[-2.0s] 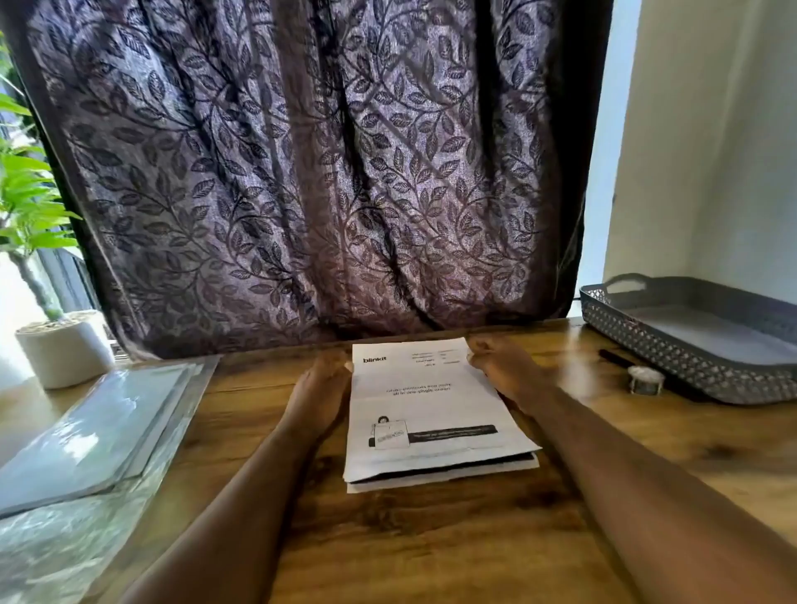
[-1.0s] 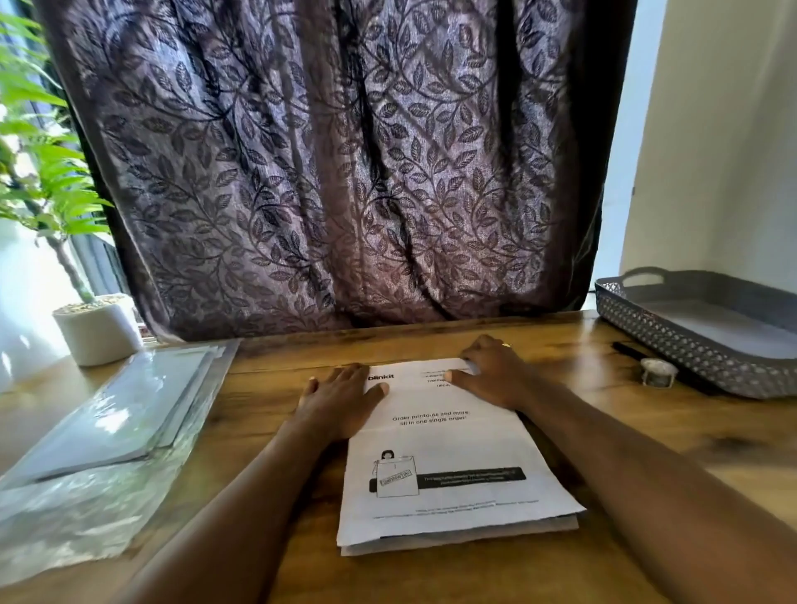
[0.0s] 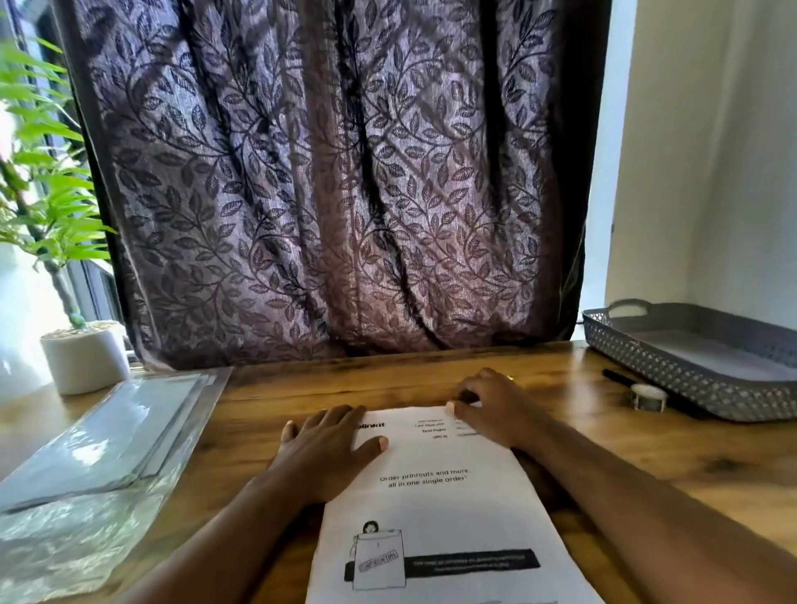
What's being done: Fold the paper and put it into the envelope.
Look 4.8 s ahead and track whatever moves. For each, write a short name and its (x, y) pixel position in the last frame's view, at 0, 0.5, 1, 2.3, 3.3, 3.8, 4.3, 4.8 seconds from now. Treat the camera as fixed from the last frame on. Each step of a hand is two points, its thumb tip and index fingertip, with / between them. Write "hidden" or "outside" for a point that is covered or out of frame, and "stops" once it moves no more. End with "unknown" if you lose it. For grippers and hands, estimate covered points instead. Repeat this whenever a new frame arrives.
white Blinkit printed sheet: (433, 504) (438, 500) (435, 492) (411, 473) (406, 462) (400, 468) (412, 439) (407, 423)
stack of printed papers: outside (423, 596) stops
left hand: (383, 438)/(361, 402) (368, 414)/(338, 371) (351, 406)/(341, 401) (339, 380)/(334, 367) (343, 375)/(346, 366) (403, 375)/(405, 355) (340, 365)/(345, 366) (339, 369)/(337, 359)
right hand: (448, 405)/(456, 403) (471, 383)/(477, 378) (476, 358)/(473, 364) (455, 380)/(451, 363) (439, 368)/(437, 368) (429, 368)/(416, 366) (471, 353)/(460, 352) (459, 369)/(453, 352)

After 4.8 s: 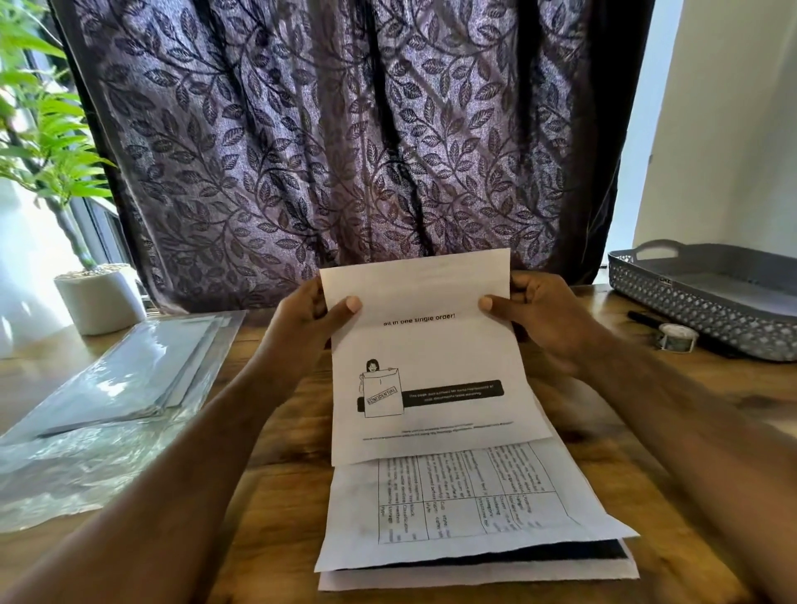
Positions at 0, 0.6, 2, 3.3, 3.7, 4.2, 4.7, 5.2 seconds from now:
white Blinkit printed sheet: (426, 355) (435, 360) (416, 359) (392, 275) (419, 285) (460, 278) (397, 274) (378, 271)
left hand: (355, 300)/(353, 292) (336, 326)/(353, 326) (354, 311)/(361, 295) (327, 300)/(334, 285) (349, 288)/(360, 284) (399, 312)/(391, 281) (347, 303)/(340, 276) (430, 318)/(430, 295)
right hand: (481, 301)/(475, 284) (499, 292)/(474, 311) (462, 315)/(457, 316) (481, 348)/(458, 299) (476, 290)/(473, 284) (437, 301)/(419, 297) (508, 261)/(491, 283) (450, 290)/(446, 282)

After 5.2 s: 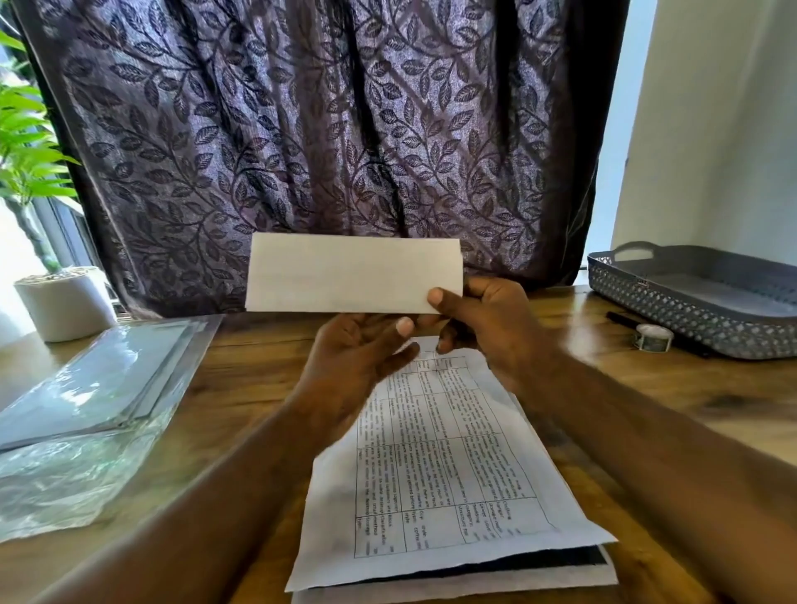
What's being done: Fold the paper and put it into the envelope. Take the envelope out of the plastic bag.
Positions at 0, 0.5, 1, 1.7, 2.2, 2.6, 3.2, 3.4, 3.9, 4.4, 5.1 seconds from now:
white Blinkit printed sheet: (355, 274) (360, 263) (397, 297) (424, 386) (392, 400) (376, 407) stops
white envelope: (87, 380) (87, 380) (87, 380) (87, 380) (87, 380) (87, 380) (87, 380) (87, 380) (90, 369) (82, 371) (25, 441)
clear plastic bag of envelopes: (85, 418) (85, 418) (85, 418) (85, 418) (85, 418) (85, 418) (106, 404) (100, 401) (97, 386) (102, 374) (35, 386)
left hand: (408, 322)/(410, 298) (327, 282)/(333, 271) (308, 294)/(309, 283) (354, 378)/(362, 361) (335, 374)/(344, 369) (134, 408)/(150, 400) outside (6, 494)/(35, 454) (86, 437)/(89, 425) (55, 459)/(32, 463) outside
right hand: (429, 293)/(425, 285) (428, 298)/(422, 289) (459, 315)/(451, 308) (467, 376)/(461, 345) (410, 355)/(404, 355) (239, 427)/(235, 417) (46, 497)/(46, 456) (73, 463)/(25, 427) (81, 438)/(31, 411) (100, 424)/(88, 424) outside/(4, 510)

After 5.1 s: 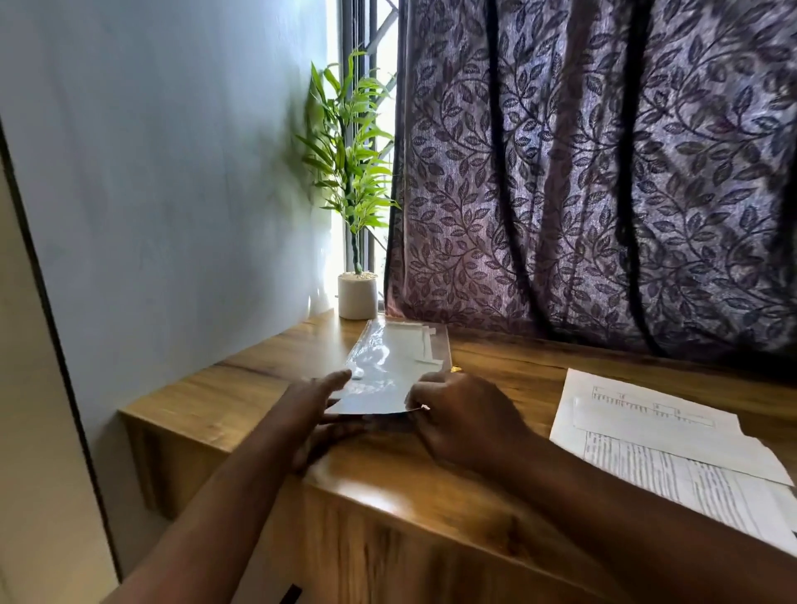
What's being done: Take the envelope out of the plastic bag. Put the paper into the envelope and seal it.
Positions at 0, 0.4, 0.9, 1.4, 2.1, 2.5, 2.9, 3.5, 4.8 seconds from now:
white envelope: (384, 377) (349, 469) (289, 509) (432, 414) (566, 402) (559, 402) (555, 398) (552, 388) (480, 365)
clear plastic bag of envelopes: (401, 346) (489, 376) stops
left hand: (351, 375)/(351, 387) (322, 463)/(331, 433) (269, 487)/(296, 437) (410, 373)/(433, 371) (592, 351)/(588, 363) (595, 351)/(588, 366) (586, 345)/(580, 363) (585, 336)/(582, 349) (585, 409)/(592, 316)
right hand: (412, 412)/(409, 410) (393, 450)/(393, 441) (402, 415)/(404, 387) (553, 382)/(532, 347) (670, 373)/(670, 367) (685, 368)/(687, 373) (679, 398)/(684, 388) (682, 332)/(623, 367) (703, 437)/(720, 425)

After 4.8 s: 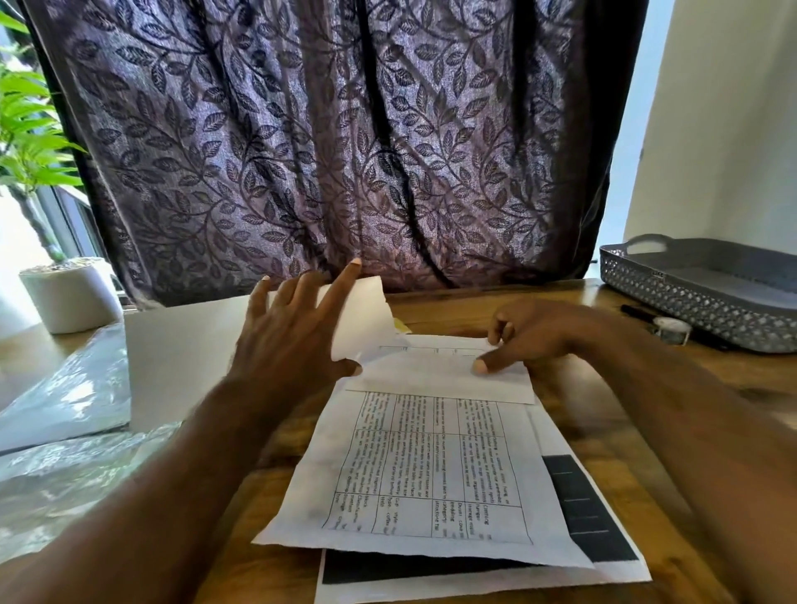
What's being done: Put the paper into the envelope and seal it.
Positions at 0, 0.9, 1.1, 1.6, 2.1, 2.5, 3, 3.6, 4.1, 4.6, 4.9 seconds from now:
white Blinkit printed sheet: (438, 375) (478, 280) (475, 255) (464, 303) (438, 299) (436, 320) hidden hidden hidden hidden hidden
white envelope: (237, 355) (225, 350) (227, 350) (260, 344) (264, 349) (288, 351) (290, 349) (297, 374) (330, 349) (338, 360) (330, 333)
left hand: (362, 376)/(347, 262) (353, 362)/(312, 252) (352, 365)/(307, 252) (377, 393)/(359, 265) (393, 381)/(364, 260) (408, 379)/(385, 265) (410, 368)/(393, 265) (409, 375)/(410, 297) (322, 290)/(325, 315) (355, 292)/(339, 311) (335, 241)/(321, 251)
right hand: (473, 369)/(489, 350) (518, 262)/(525, 258) (523, 243)/(529, 239) (478, 286)/(481, 275) (456, 293)/(459, 279) (429, 315)/(429, 312) (440, 309)/(428, 306) (404, 338)/(410, 339) (416, 326)/(412, 315) (415, 323)/(417, 313) (420, 281)/(413, 290)

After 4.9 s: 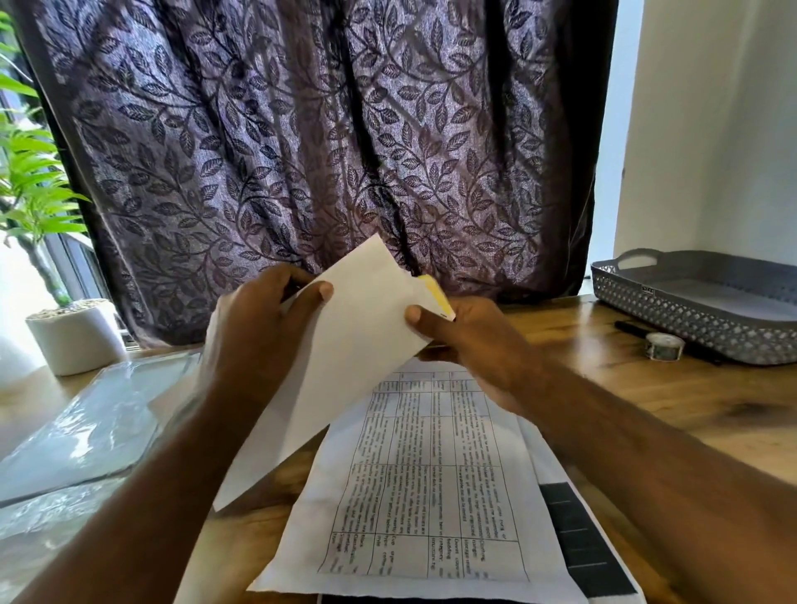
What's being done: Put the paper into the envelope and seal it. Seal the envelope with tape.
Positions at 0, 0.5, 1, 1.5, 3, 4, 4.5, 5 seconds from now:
white envelope: (324, 367) (345, 358) (343, 384) (342, 404) (372, 283) (419, 481) stops
small tape roll: (664, 347) (664, 347) (664, 347) (664, 347) (664, 347) (664, 347) (656, 345) (474, 349)
left hand: (325, 279)/(313, 289) (357, 293)/(339, 284) (426, 272)/(398, 271) (396, 288)/(394, 274) (307, 160)/(322, 178) (407, 368)/(386, 338) (489, 364)/(489, 364) (444, 347)/(436, 328)
right hand: (410, 312)/(404, 320) (476, 249)/(424, 270) (414, 313)/(400, 322) (412, 312)/(390, 320) (419, 282)/(403, 285) (509, 348)/(508, 349) (666, 354)/(670, 349) (484, 362)/(480, 352)

